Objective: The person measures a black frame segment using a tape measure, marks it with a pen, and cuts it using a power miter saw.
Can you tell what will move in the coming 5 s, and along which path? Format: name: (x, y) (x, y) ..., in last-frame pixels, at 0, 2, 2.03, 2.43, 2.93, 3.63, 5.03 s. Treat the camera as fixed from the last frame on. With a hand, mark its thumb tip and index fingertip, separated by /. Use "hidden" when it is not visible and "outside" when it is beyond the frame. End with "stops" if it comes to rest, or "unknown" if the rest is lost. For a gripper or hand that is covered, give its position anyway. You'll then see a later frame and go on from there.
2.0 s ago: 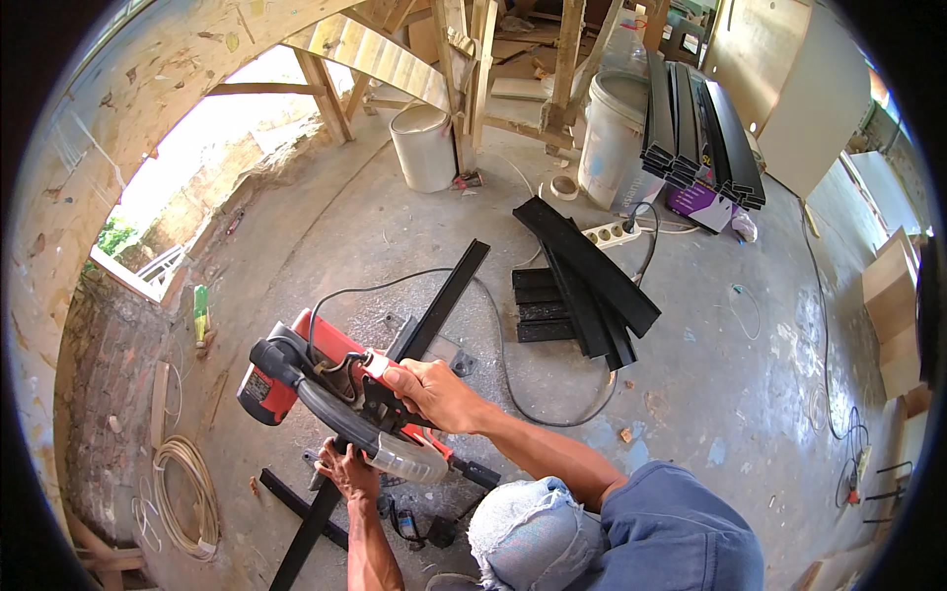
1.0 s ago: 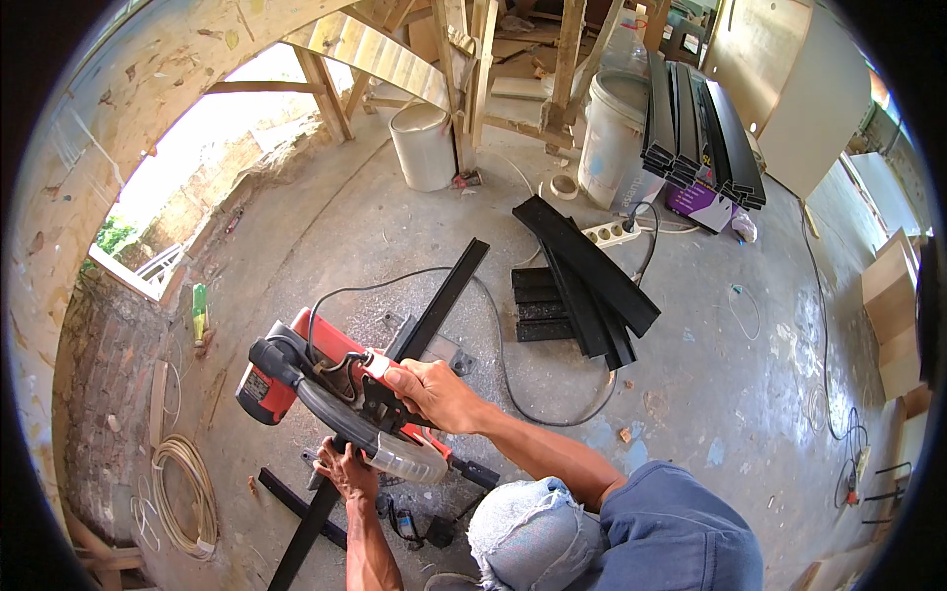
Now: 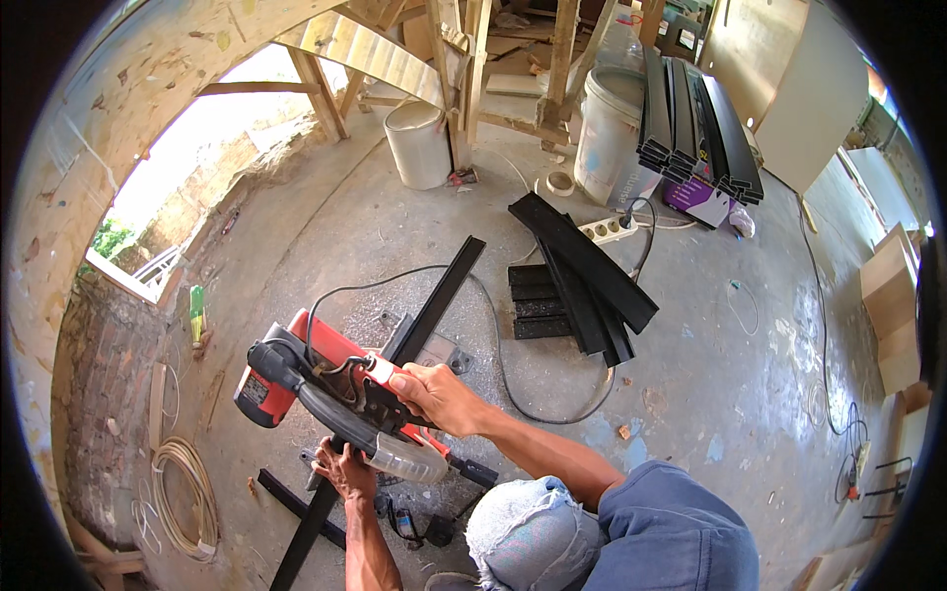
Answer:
red and black miter saw: (339, 392) (311, 369) (303, 369) (312, 372) stops
long black frame profile: (311, 522) (363, 423) (357, 422) (359, 430) (313, 526) (296, 542) outside
short black frame segment: (442, 294) (442, 294) (442, 294) (442, 294) (442, 294) (436, 308) (511, 291)
left hand: (366, 456)/(355, 447) (358, 446)/(347, 437) (354, 445)/(344, 437) (354, 448)/(344, 439) (365, 455)/(351, 442) (359, 479)/(336, 449) (388, 552)/(376, 527)
right hand: (393, 377)/(410, 399) (243, 286)/(257, 295) (238, 287)/(254, 296) (280, 284)/(287, 285) (434, 335)/(442, 348) (416, 363)/(428, 362) (513, 372)/(528, 370)

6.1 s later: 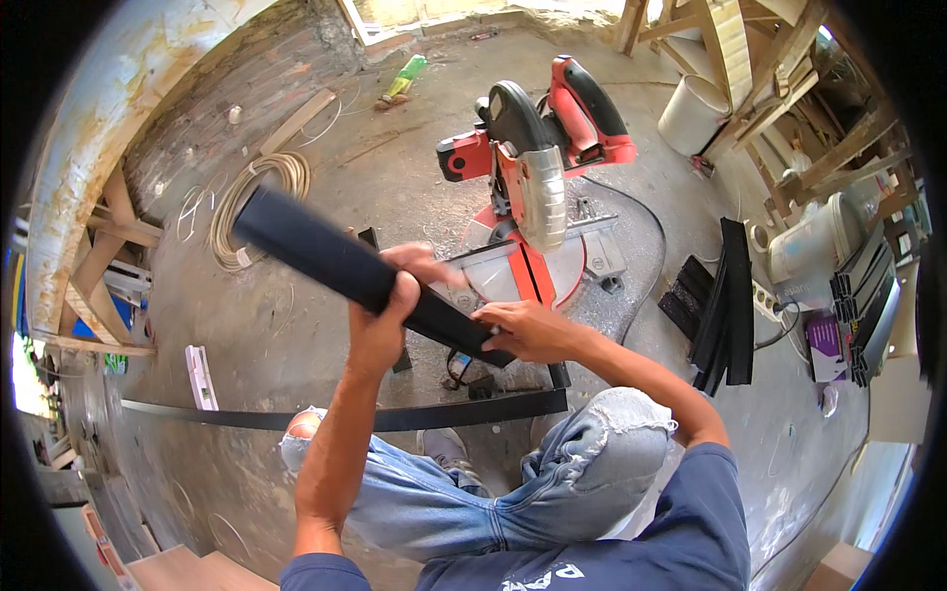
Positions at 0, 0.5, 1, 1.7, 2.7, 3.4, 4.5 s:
short black frame segment: (370, 281) (272, 266) (330, 249) (357, 249) (350, 251) (314, 266) (314, 270)
black and yellow tape measure: (482, 389) (476, 378) (485, 287) (479, 261) (546, 318) (561, 279) (562, 273)
left hand: (407, 286)/(421, 245) (300, 245)/(314, 239) (365, 235)/(374, 244) (398, 237)/(390, 239) (301, 237)/(366, 218) (196, 270)/(230, 251) (187, 270)/(219, 258)
right hand: (490, 350)/(475, 322) (498, 394)/(469, 391) (495, 311)/(475, 274) (475, 288)/(474, 241) (543, 316)/(533, 302) (549, 299)/(543, 259) (545, 290)/(544, 249)

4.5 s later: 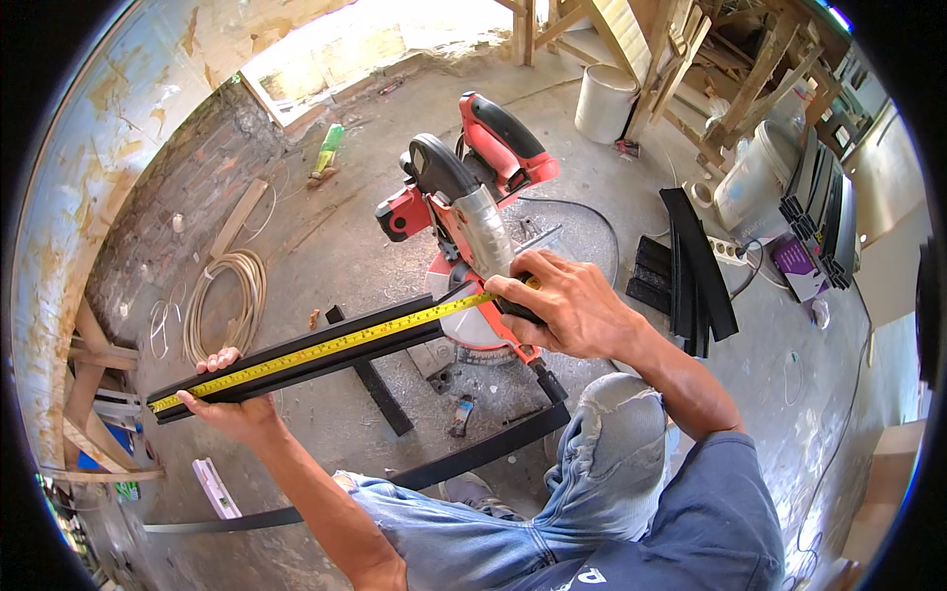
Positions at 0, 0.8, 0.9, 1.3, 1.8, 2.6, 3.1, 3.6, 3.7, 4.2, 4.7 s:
short black frame segment: (296, 361) (298, 360) (298, 360) (298, 359) (299, 359) (299, 359) (296, 359) (296, 359) (296, 359) (303, 356) (251, 354)
black and yellow tape measure: (519, 301) (521, 302) (521, 302) (522, 303) (523, 303) (524, 303) (524, 304) (524, 304) (522, 305) (531, 300) (586, 290)
right hand: (511, 320)/(499, 283) (513, 321)/(501, 287) (513, 321)/(500, 286) (513, 321)/(500, 286) (511, 321)/(502, 287) (512, 321)/(503, 287) (513, 322)/(503, 288) (513, 322)/(504, 288) (512, 323)/(502, 288) (517, 319)/(505, 284) (589, 290)/(588, 262)

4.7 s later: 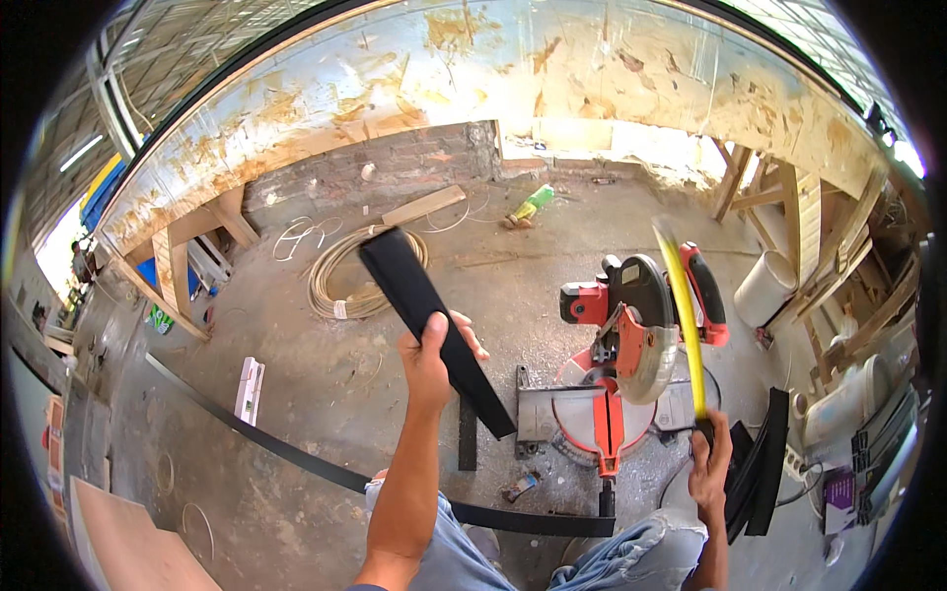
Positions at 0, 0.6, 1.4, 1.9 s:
short black frame segment: (435, 331) (527, 367) (557, 446) (544, 448)
black and yellow tape measure: (704, 436) (692, 479) (678, 516) (678, 516)
left hand: (429, 313)/(462, 323) (539, 370)/(534, 373) (565, 462)/(545, 448) (532, 467)/(537, 441)
right hand: (698, 438)/(708, 417) (657, 513)/(672, 505) (634, 432)/(626, 435) (603, 446)/(593, 454)

